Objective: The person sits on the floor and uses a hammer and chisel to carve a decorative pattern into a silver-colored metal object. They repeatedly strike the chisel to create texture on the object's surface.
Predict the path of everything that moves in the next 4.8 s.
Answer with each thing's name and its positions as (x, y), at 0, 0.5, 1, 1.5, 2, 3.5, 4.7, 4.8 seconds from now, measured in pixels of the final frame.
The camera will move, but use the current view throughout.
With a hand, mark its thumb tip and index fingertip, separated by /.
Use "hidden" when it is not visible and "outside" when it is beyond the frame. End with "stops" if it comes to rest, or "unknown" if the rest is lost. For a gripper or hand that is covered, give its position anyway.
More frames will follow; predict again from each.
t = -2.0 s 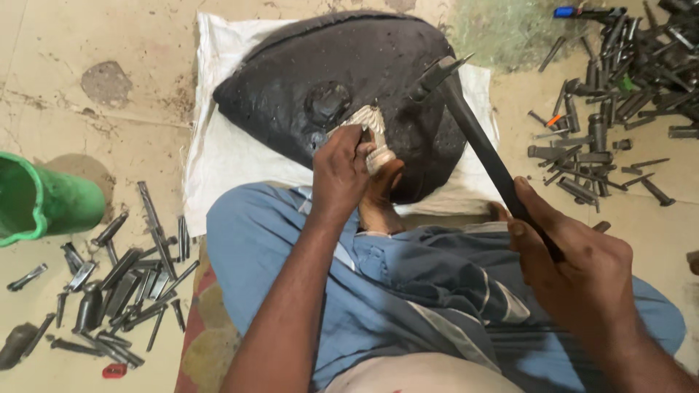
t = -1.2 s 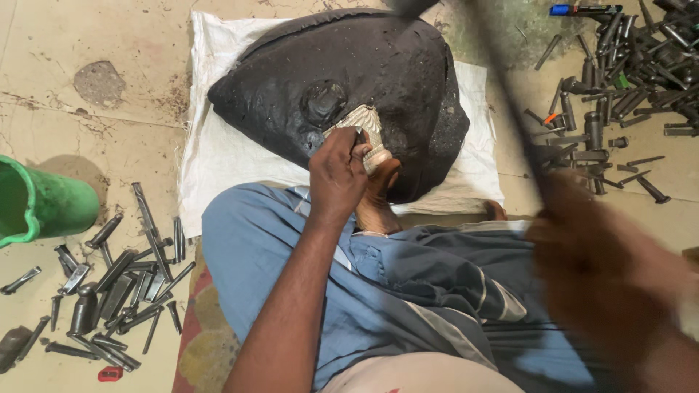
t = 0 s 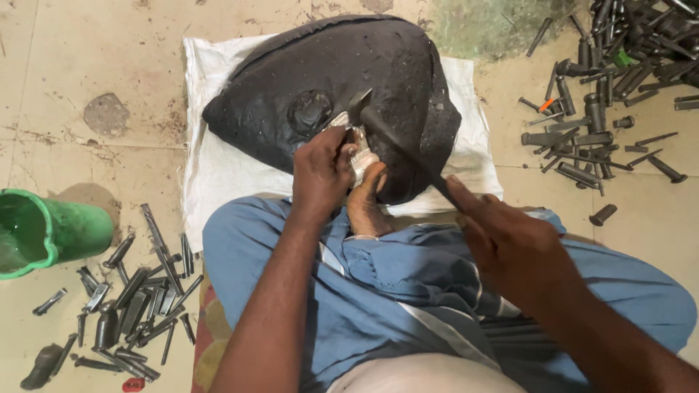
black-handled hammer: (410, 156) (464, 131) (406, 153) (488, 124) (480, 120) (575, 93) (443, 141) (508, 106)
small steel chisel: (349, 133) (344, 137) (346, 134) (355, 123) (352, 125) (349, 125) (364, 123) (365, 125)
left hand: (356, 139)/(346, 137) (349, 143)/(342, 138) (349, 143)/(341, 138) (355, 140)/(350, 129) (353, 139)/(346, 131) (354, 140)/(345, 136) (362, 138)/(362, 123) (360, 139)/(360, 125)
right hand: (461, 225)/(453, 183) (507, 215)/(512, 169) (462, 222)/(447, 171) (520, 213)/(531, 168) (516, 214)/(527, 163) (571, 187)/(591, 136) (490, 223)/(486, 176) (518, 193)/(532, 145)

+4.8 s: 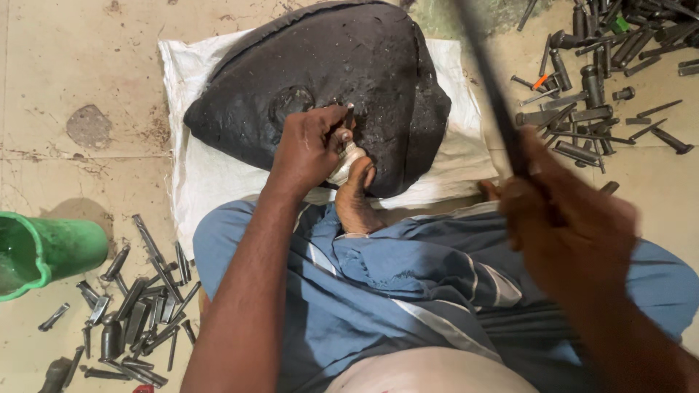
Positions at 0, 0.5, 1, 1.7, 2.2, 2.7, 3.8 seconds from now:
black-handled hammer: (491, 87) (504, 116) (469, 172) (474, 176) (478, 148) (475, 111) (434, 82)
small steel chisel: (349, 116) (297, 60) (316, 70) (311, 90) (306, 105) (345, 110) (332, 118)
patterned silver metal piece: (345, 151) (345, 151) (343, 144) (359, 131) (352, 125) stops
left hand: (346, 131)/(345, 117) (305, 72)/(300, 74) (315, 73)/(315, 83) (327, 60)/(333, 69) (325, 120)/(321, 113) (357, 121)/(345, 121) (347, 123)/(340, 125)
right hand: (508, 178)/(519, 127) (514, 195)/(525, 158) (490, 230)/(494, 195) (494, 231)/(496, 196) (506, 212)/(509, 179) (525, 183)/(524, 135) (499, 162)/(495, 102)

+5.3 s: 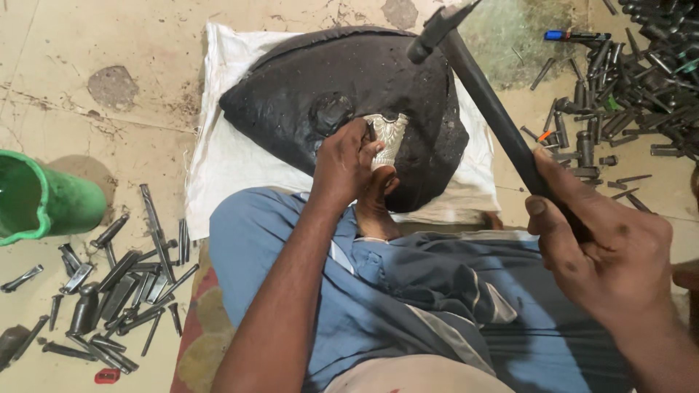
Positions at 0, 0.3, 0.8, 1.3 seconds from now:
black-handled hammer: (494, 115) (638, 88) (522, 109) (565, 112)
right hand: (543, 206)/(550, 157) (589, 181)/(599, 118) (559, 213)/(572, 171) (579, 224)/(593, 181)

